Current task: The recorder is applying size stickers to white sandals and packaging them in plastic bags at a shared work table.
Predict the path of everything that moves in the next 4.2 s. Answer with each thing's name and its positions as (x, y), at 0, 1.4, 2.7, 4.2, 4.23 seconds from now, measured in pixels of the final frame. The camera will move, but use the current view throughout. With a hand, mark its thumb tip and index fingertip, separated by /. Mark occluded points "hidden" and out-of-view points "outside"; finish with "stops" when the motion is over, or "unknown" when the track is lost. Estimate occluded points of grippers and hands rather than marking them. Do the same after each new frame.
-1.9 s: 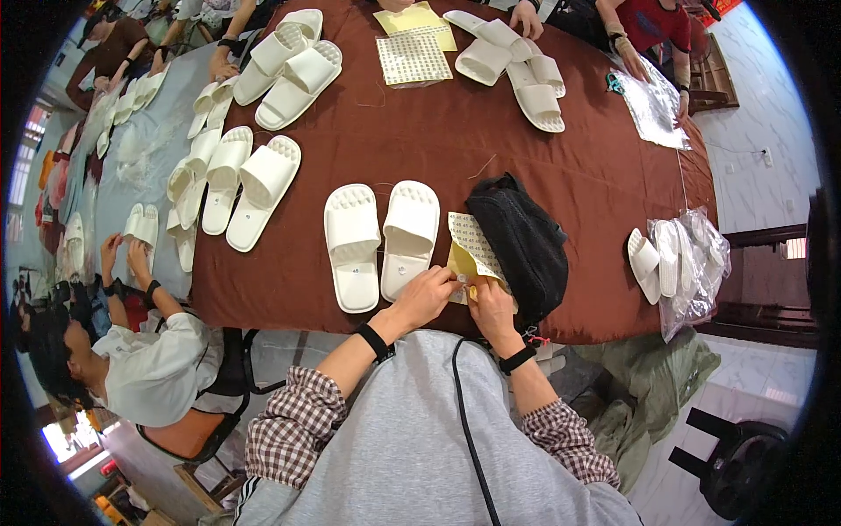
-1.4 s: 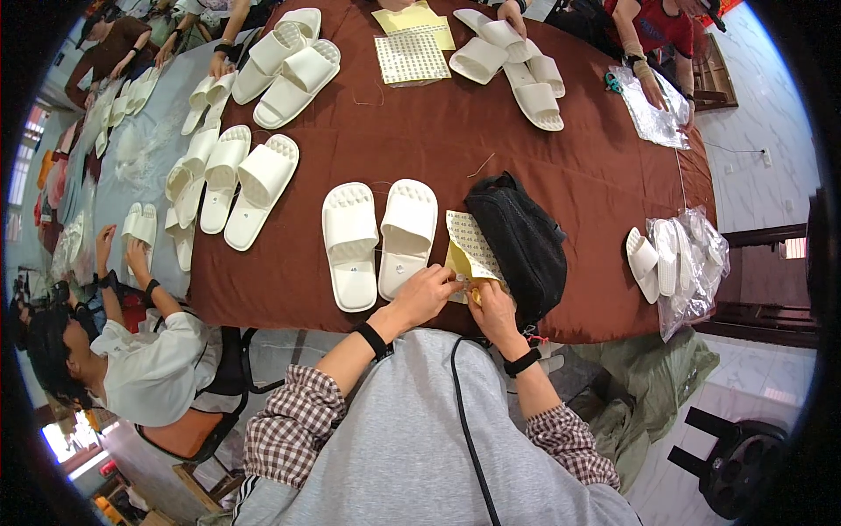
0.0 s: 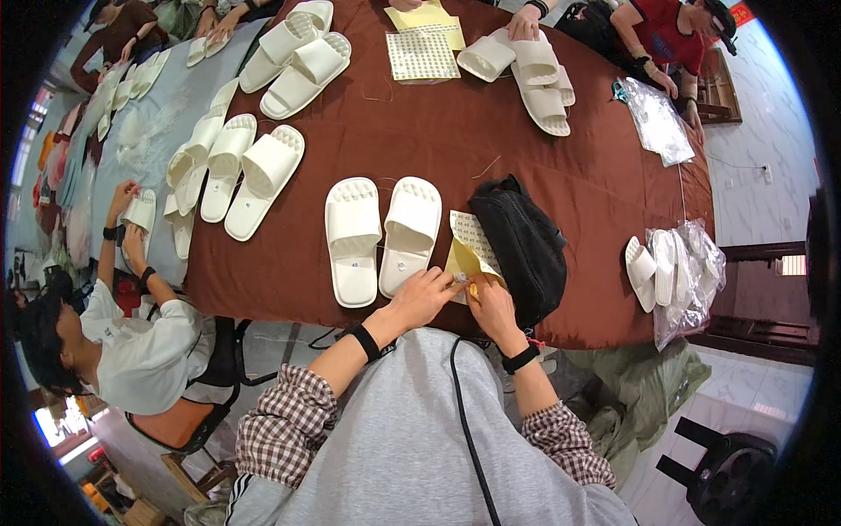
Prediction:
small yellow tool: (472, 289) (416, 258) (412, 263) (450, 227) (451, 223)
left hand: (444, 299)/(460, 285) (396, 294)/(403, 271) (390, 295)/(401, 271) (372, 319)/(381, 305) (370, 318)/(379, 304)
right hand: (470, 292)/(474, 280) (416, 263)/(416, 254) (413, 268)/(413, 257) (427, 239)/(430, 233) (428, 234)/(433, 222)

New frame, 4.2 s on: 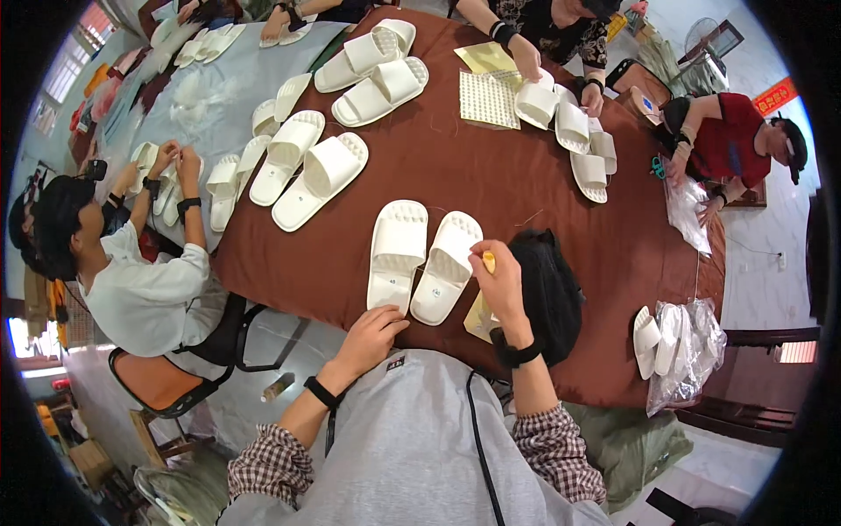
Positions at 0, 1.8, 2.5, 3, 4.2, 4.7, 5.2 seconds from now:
white sandal: (397, 256) (296, 188) (258, 132) stops
white sandal: (447, 267) (335, 208) (286, 151) stops
small yellow tool: (489, 262) (436, 320) (539, 335) (601, 341) (627, 372) hidden hidden
clear plastic bag: hidden hidden (682, 350) (682, 350) (682, 350) (676, 351) (665, 292)
white sandal: hidden hidden (676, 344) (676, 344) (676, 344) (667, 346) (642, 300)
white sandal: hidden hidden (687, 365) (687, 365) (687, 365) (679, 367) (661, 290)
left hand: (392, 333)/(404, 322) (339, 247)/(336, 213) (292, 172)/(279, 146) (399, 261)/(404, 228) (397, 268)/(405, 235) (398, 273)/(403, 239) (405, 272)/(409, 239)
right hand: (466, 267)/(473, 258) (434, 322)/(441, 289) (420, 314)/(431, 286) (595, 330)/(595, 323) (629, 369)/(631, 368) (640, 356)/(645, 352) (664, 270)/(660, 272)

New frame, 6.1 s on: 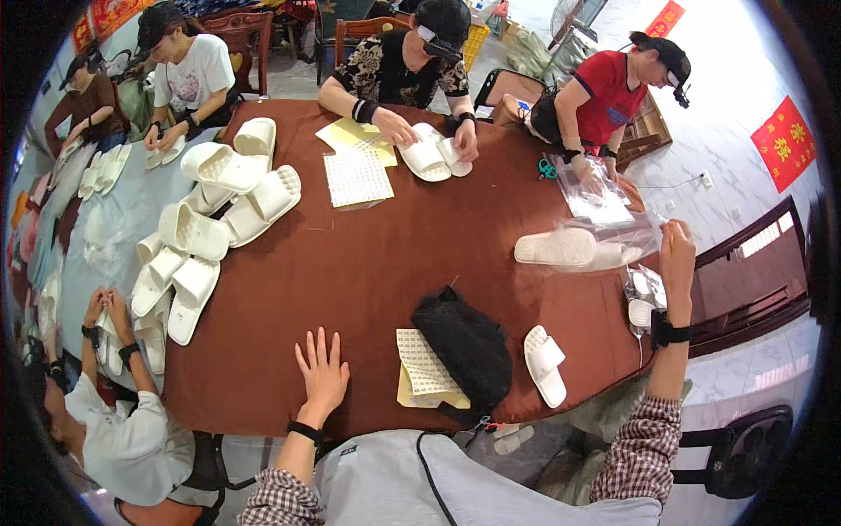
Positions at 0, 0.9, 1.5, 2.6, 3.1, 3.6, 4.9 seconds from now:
small yellow tool: hidden hidden (547, 372) (531, 432) (542, 448) (552, 462) (586, 354)
white sandal: (544, 366) (544, 366) (541, 360) (540, 417) (538, 441) (550, 440) (553, 377)
clear plastic bag: (607, 245) (680, 327) (594, 368) (585, 367) (583, 373) (602, 360) (551, 364)
white sandal: (555, 247) (544, 302) stops
white sandal: (591, 258) (565, 276) stops
left hand: (344, 366)/(335, 336) (339, 365)/(331, 334) (333, 363)/(327, 333) (458, 376)/(478, 357) (560, 412)/(586, 403) (568, 378)/(564, 368) (443, 375)/(458, 360)
right hand: (669, 226)/(667, 227) (725, 342)/(732, 329) (538, 361)/(539, 369) (525, 436)/(529, 429) (524, 459)/(524, 456) (537, 462)/(539, 454) (581, 350)/(585, 343)

